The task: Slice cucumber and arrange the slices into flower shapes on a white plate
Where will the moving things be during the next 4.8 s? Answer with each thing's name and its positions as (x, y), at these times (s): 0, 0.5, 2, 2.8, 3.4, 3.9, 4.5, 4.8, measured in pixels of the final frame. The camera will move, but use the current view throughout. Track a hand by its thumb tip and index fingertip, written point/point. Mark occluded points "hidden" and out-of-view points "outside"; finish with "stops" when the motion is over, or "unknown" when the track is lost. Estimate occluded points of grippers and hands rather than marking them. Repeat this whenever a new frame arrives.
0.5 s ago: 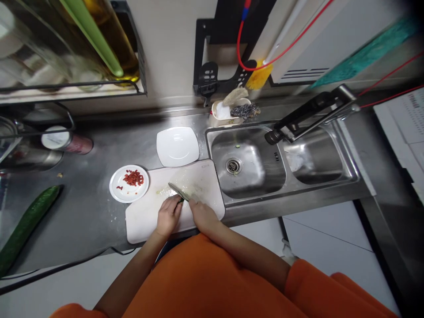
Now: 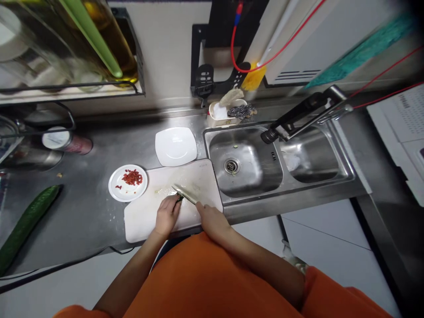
right hand: (205, 211)/(199, 209) (206, 216)/(201, 213) (197, 208)/(192, 206) (206, 213)/(199, 210) (206, 216)/(200, 212) (204, 213)/(198, 211) (198, 207)/(192, 205) (197, 205)/(190, 202)

